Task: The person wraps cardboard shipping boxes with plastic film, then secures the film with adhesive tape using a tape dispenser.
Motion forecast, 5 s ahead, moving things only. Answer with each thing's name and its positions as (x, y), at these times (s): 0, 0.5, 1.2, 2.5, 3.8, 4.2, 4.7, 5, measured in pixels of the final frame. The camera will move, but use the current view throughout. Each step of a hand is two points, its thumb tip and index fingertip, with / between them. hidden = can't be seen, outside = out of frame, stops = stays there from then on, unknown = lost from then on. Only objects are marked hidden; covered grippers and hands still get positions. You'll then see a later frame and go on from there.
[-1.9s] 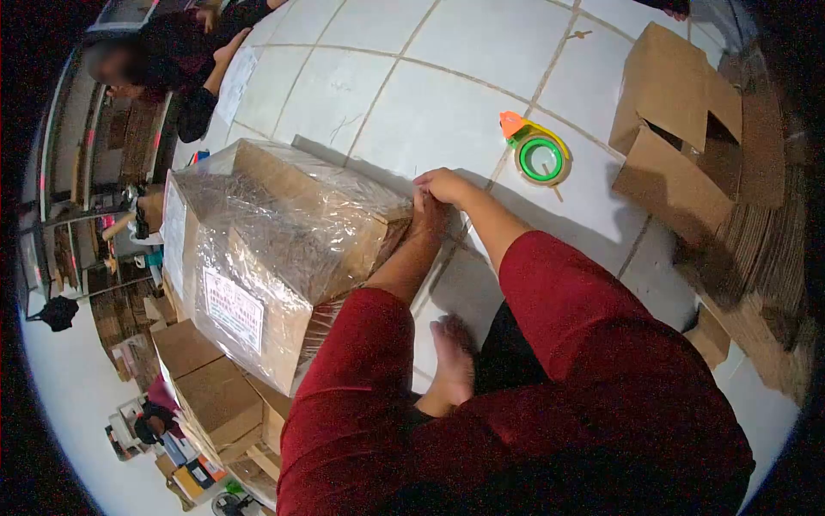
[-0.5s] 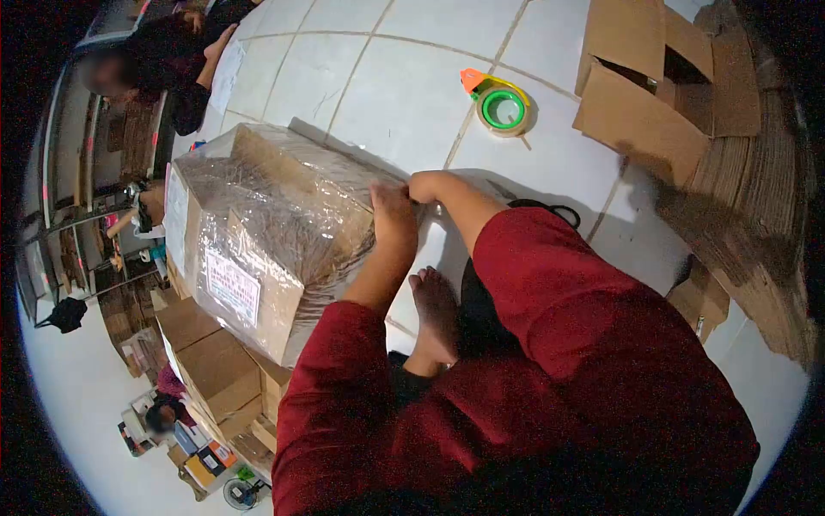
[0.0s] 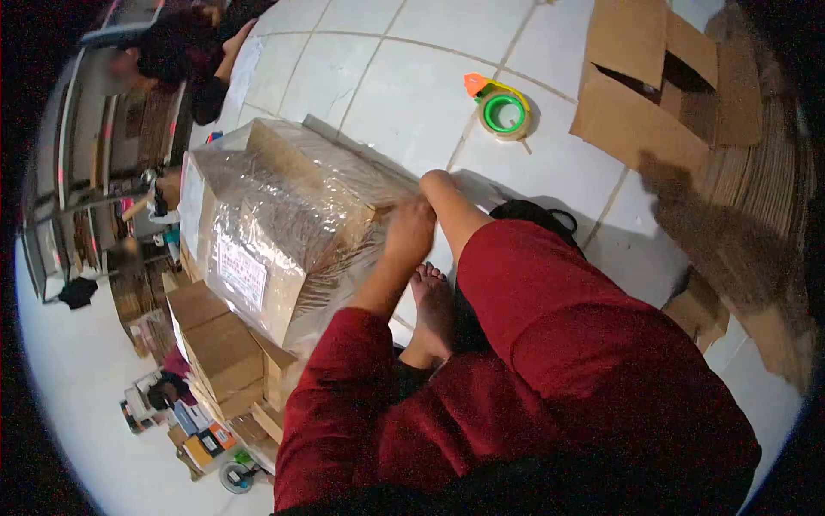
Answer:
plastic-wrapped cardboard box bundle with pink label: (286, 226) (286, 226) (293, 232) (258, 229) (252, 230) stops
left hand: (423, 228)/(420, 219) (351, 339)/(353, 335) (352, 306)/(352, 296) (401, 276)/(411, 278) stops
right hand: (421, 196)/(429, 192) (428, 181)/(423, 181) (417, 188)/(409, 189) (352, 168)/(347, 166) (330, 165)/(331, 164) (339, 158)/(340, 159) (347, 173)/(344, 179) (345, 177)/(349, 178)

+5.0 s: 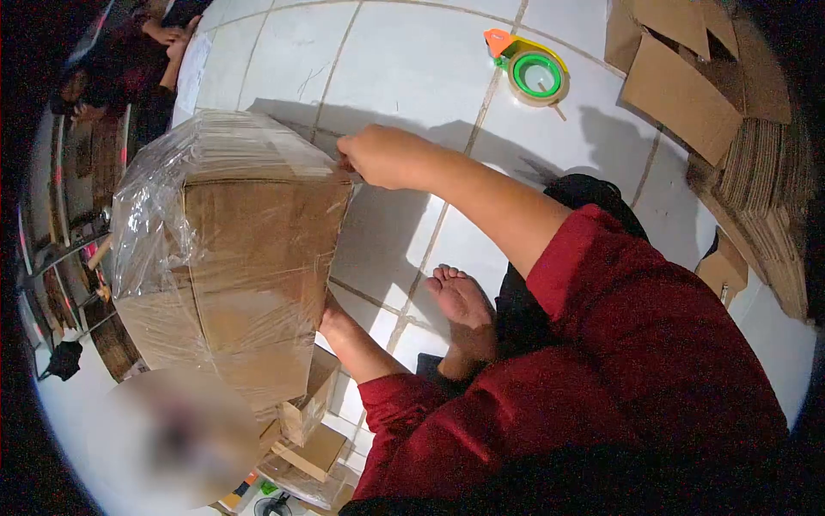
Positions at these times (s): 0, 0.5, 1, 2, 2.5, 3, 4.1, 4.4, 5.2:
plastic-wrapped cardboard box bundle with pink label: (228, 255) (240, 244) (261, 229) (276, 254) (277, 244) stops
left hand: (429, 280)/(441, 278) (427, 280)/(441, 277) (425, 282)/(436, 278) (325, 379)/(324, 357) (342, 383)/(327, 374) (348, 353)/(339, 345) (374, 362)/(361, 349) (361, 358)/(361, 350) (355, 356)/(353, 347)
right hand: (353, 165)/(357, 165) (374, 171)/(379, 170) (407, 168)/(407, 155) (386, 145)/(374, 156) (449, 107)/(449, 91) (308, 437)/(295, 436) (349, 392)/(338, 383) (349, 390)/(339, 383) (338, 383)/(329, 374)

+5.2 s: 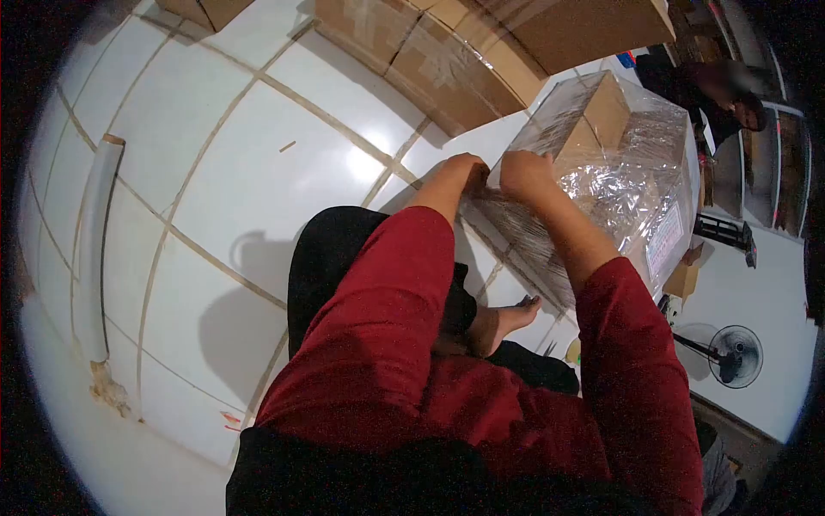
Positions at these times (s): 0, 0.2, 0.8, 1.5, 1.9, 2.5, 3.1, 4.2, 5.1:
green, yellow and orange tape dispenser: (575, 351) (575, 351) (575, 351) (575, 351) (575, 351) (575, 351) (575, 351) (583, 344) (605, 380)
left hand: (481, 188)/(479, 182) (484, 175)/(482, 171) (475, 184)/(477, 180) (511, 154)/(501, 150) (544, 197)/(528, 202) (620, 350)/(631, 347) (614, 324)/(615, 321) (605, 303)/(618, 291) (619, 377)/(626, 357)
right hand: (505, 183)/(512, 171) (505, 184)/(509, 174) (489, 195)/(492, 195) (570, 371)/(572, 357) (591, 330)/(598, 319) (589, 323)/(596, 319) (591, 326)/(588, 321) (584, 344)/(593, 346) (601, 387)/(613, 378)

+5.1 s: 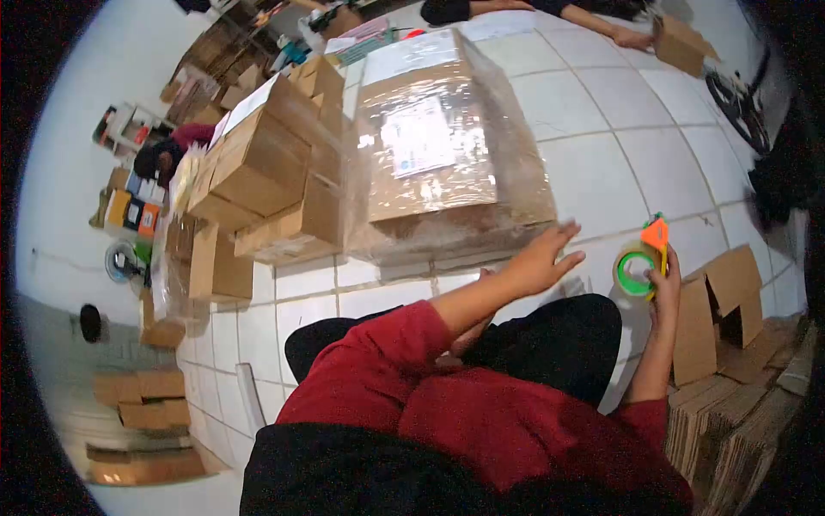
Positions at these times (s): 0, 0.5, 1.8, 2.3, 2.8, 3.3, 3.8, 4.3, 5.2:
green, yellow and orange tape dispenser: (643, 259) (414, 313) (465, 295) (479, 297) (538, 278) (536, 290) stops
left hand: (576, 256)/(572, 225) (366, 296)/(387, 293) (350, 239)/(348, 236) (347, 249)/(343, 245) (352, 260)/(341, 253) (337, 255)/(338, 255) (346, 263)/(344, 249) (351, 245)/(353, 243) (351, 241)/(348, 223)
right hand: (648, 273)/(662, 243) (429, 325)/(403, 291) (458, 317)/(439, 268) (466, 320)/(452, 272) (525, 282)/(532, 283) (523, 271)/(533, 265) (360, 243)/(358, 238) (360, 229)/(359, 226) (324, 174)/(315, 150)

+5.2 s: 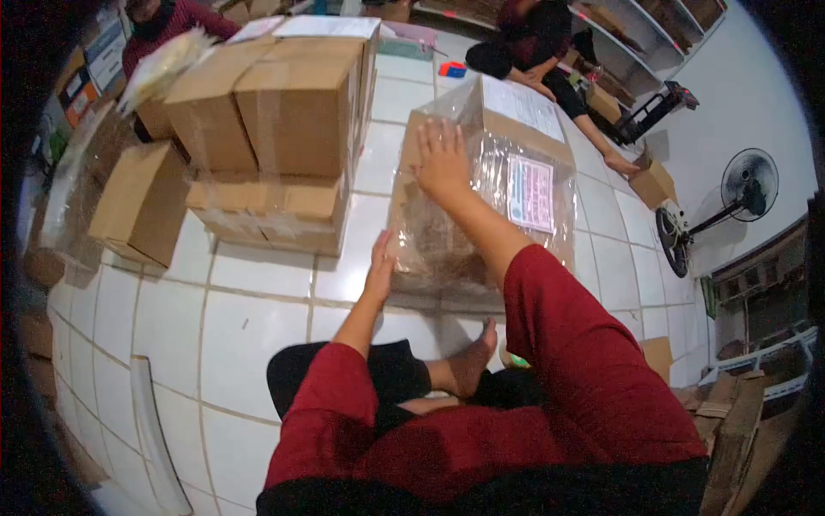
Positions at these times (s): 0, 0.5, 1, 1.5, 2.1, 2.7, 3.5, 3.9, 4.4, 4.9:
green, yellow and orange tape dispenser: (514, 355) (514, 355) (514, 355) (514, 355) (514, 355) (514, 355) (514, 355) (514, 355) (528, 337) (601, 327)
left hand: (393, 256)/(389, 232) (391, 254)/(380, 229) (413, 248)/(402, 219) (438, 248)/(424, 220) (398, 282)/(395, 274) (593, 245)/(598, 233) (573, 292)/(580, 264) (578, 293)/(583, 268) (615, 286)/(624, 268) (481, 378)/(480, 368)
right hand: (411, 169)/(416, 136) (394, 203)/(400, 169) (585, 270)/(598, 255) (570, 275)/(572, 262) (532, 345)/(529, 350) (568, 220)/(556, 212) (568, 234)/(554, 228) (577, 250)/(567, 247) (549, 346)/(546, 345) (608, 330)/(609, 328)

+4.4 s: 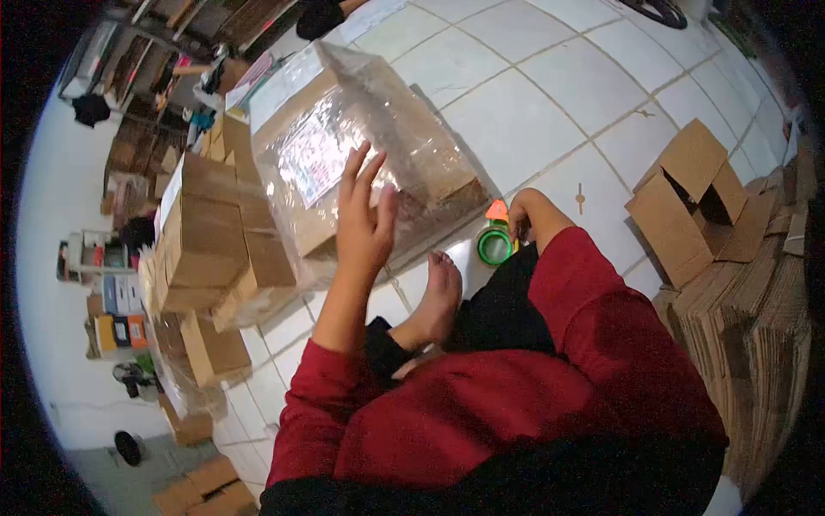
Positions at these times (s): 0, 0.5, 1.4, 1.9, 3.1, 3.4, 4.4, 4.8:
green, yellow and orange tape dispenser: (498, 237) (545, 184) (347, 337) (334, 331) (326, 320) (328, 323) (342, 308) (345, 299)
left hand: (394, 188)/(386, 157) (375, 346)/(383, 334) (328, 308)/(332, 305) (320, 289)/(318, 280) (304, 315)/(307, 312) (295, 311)/(297, 308) (294, 258)/(297, 254) (306, 247)/(307, 236)
right hand: (512, 240)/(521, 235) (552, 186)/(559, 178) (346, 354)/(338, 319) (332, 350)/(329, 313) (327, 341)/(310, 308) (329, 346)/(316, 314) (348, 331)/(327, 312) (353, 318)/(333, 303)

